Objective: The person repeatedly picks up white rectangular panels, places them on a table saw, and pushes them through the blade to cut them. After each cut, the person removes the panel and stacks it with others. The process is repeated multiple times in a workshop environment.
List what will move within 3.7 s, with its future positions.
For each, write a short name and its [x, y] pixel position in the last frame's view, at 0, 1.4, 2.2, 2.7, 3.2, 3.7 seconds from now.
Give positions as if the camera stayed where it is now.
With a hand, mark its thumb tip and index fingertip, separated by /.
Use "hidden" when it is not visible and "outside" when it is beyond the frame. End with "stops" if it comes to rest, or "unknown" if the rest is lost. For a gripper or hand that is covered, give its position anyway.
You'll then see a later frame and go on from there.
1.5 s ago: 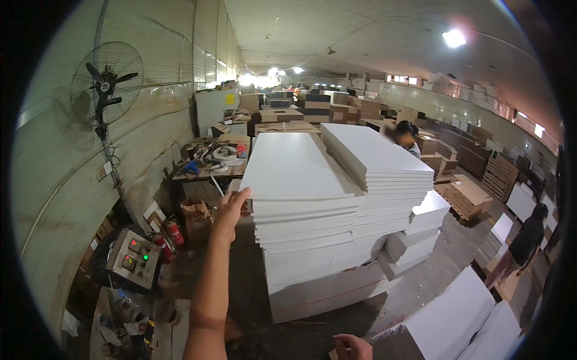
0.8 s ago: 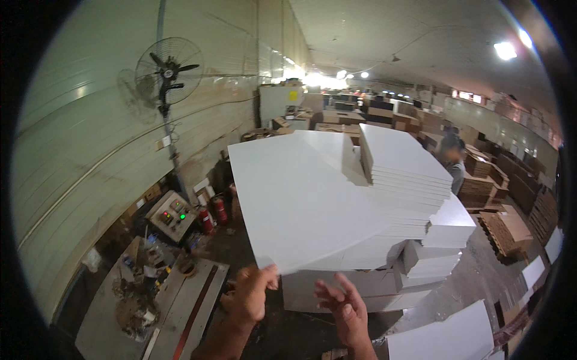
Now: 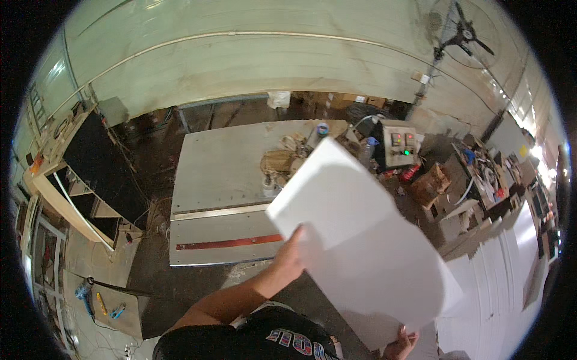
white panel with notched edge: [362, 247] [264, 234] [296, 240] [328, 241] [328, 235] [295, 235]
left hand: [315, 250]/[315, 239] [208, 235]/[197, 227] [243, 248]/[228, 240] [283, 250]/[268, 242] [285, 249]/[268, 244] [249, 236]/[235, 232]
right hand: [405, 323]/[406, 319] [328, 246]/[325, 260] [344, 257]/[345, 264] [378, 259]/[380, 255] [381, 250]/[388, 238] [354, 261]/[365, 252]

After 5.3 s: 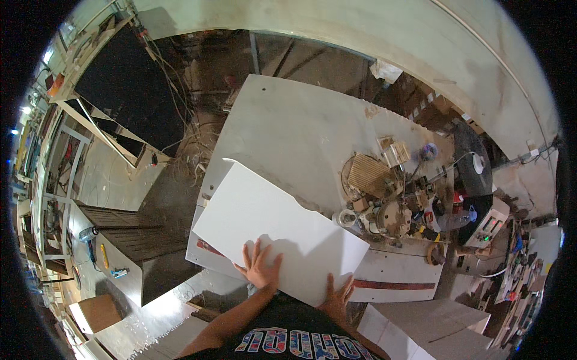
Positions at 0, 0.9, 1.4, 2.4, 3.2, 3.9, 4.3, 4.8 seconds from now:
white panel with notched edge: [278, 231] [249, 232] [237, 228] [337, 289] [315, 302] [329, 294] [345, 281] [343, 265]
white edge banding strip: [299, 202] [256, 195] [233, 193] [344, 271] [287, 283] [307, 283] [343, 303] [424, 285]
left hand: [281, 257]/[270, 249] [193, 223]/[174, 221] [163, 231]/[167, 234] [258, 236]/[249, 222] [273, 257]/[264, 235] [271, 243]/[266, 229] [263, 240]/[265, 231] [255, 228]/[257, 218]
right hand: [312, 301]/[331, 276] [290, 289]/[303, 257] [340, 235]/[327, 227] [470, 290]/[474, 281] [237, 271]/[236, 252] [256, 262]/[251, 258] [307, 283]/[312, 280] [488, 294]/[494, 292]

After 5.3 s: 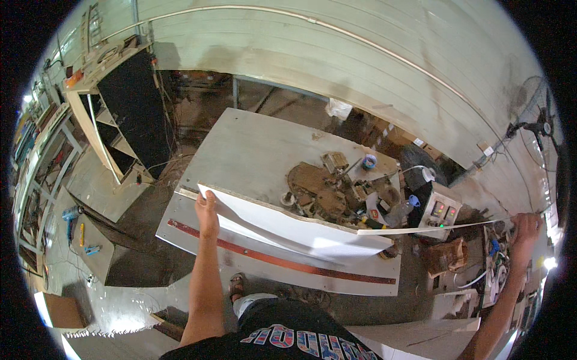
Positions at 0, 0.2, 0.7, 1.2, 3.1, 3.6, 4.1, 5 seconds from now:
white panel with notched edge: [288, 230] [292, 232] [288, 234] [285, 242] [244, 211] [251, 213] stops
white edge banding strip: [424, 229] [446, 238] [488, 250] [494, 185] hidden hidden hidden hidden
left hand: [208, 192]/[213, 190] [204, 192]/[210, 191] [207, 191]/[213, 190] [211, 205]/[212, 202] [226, 229]/[227, 212] [225, 231]/[226, 212] [223, 229]/[225, 213] [223, 227]/[225, 211]
right hand: [522, 224]/[523, 220] [532, 234]/[534, 233] [544, 252]/[545, 248] [519, 133]/[519, 122] [175, 99]/[177, 99] [336, 174]/[344, 170] [360, 199]/[366, 197] [346, 191]/[354, 191]

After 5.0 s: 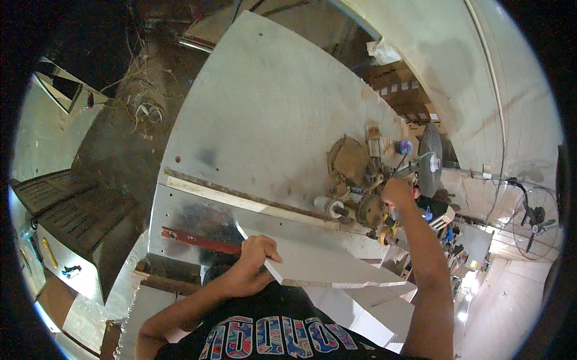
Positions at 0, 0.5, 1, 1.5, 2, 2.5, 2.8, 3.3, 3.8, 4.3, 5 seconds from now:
white panel with notched edge: [320, 265] [330, 275] [339, 277] [334, 263] [333, 259] [334, 267] [320, 262] [293, 249] [292, 247] [296, 258] [324, 256]
left hand: [275, 275]/[279, 258] [268, 269]/[266, 259] [279, 272]/[256, 253] [274, 269]/[253, 235] [265, 263]/[246, 231] [241, 260]/[241, 248] [239, 266]/[227, 233] [215, 261]/[207, 226] [214, 264]/[207, 227] [220, 262]/[216, 230] [273, 259]/[259, 239]
right hand: [385, 193]/[391, 193] [430, 210]/[430, 210] [445, 283]/[439, 290] [412, 287]/[411, 285] [401, 291]/[395, 291] [401, 281]/[397, 280] [421, 256]/[416, 256] [425, 231]/[425, 229] [420, 230]/[429, 221] [410, 248]/[408, 248] [392, 272]/[383, 276]

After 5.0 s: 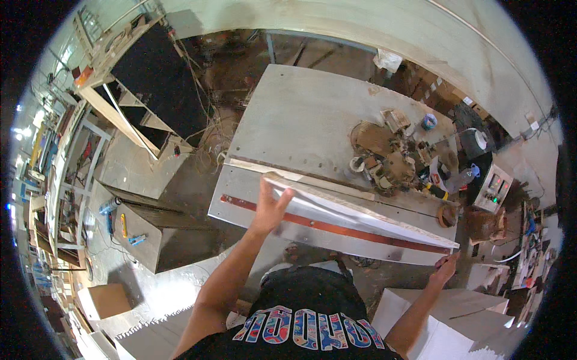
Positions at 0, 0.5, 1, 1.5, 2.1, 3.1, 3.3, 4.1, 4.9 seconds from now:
white panel with notched edge: [356, 214] [366, 210] [365, 210] [359, 239] [376, 259] [380, 252] [381, 251] [390, 249] [385, 250]
left hand: [290, 189]/[279, 173] [297, 189]/[287, 173] [294, 194]/[287, 176] [288, 213]/[279, 197] [332, 229]/[318, 211] [331, 233]/[311, 217] [331, 234]/[312, 220] [344, 234]/[324, 218] [337, 235]/[319, 223]
right hand: [459, 252]/[448, 259] [429, 239]/[441, 234] [415, 237]/[430, 235] [427, 278]/[427, 275] [419, 293]/[415, 290] [404, 290]/[419, 276] [408, 288]/[422, 276] [416, 287]/[429, 278] [418, 287]/[429, 277]

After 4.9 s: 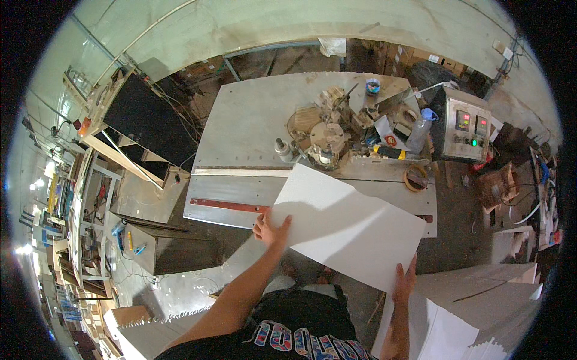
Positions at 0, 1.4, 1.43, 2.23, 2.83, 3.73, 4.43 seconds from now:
white panel with notched edge: [345, 228] [281, 199] [281, 199] [252, 191] [237, 187] [215, 186] [274, 167]
left hand: [290, 219]/[271, 210] [281, 217]/[269, 210] [281, 216]/[270, 210] [249, 202]/[239, 198] [203, 193]/[183, 188] [179, 207]/[179, 218] [216, 163]/[216, 168]
right hand: [400, 266]/[414, 254] [329, 249]/[353, 236] [325, 253]/[350, 236] [289, 251]/[303, 220] [271, 242]/[283, 211] [257, 173]/[274, 166] [365, 167]/[359, 164]

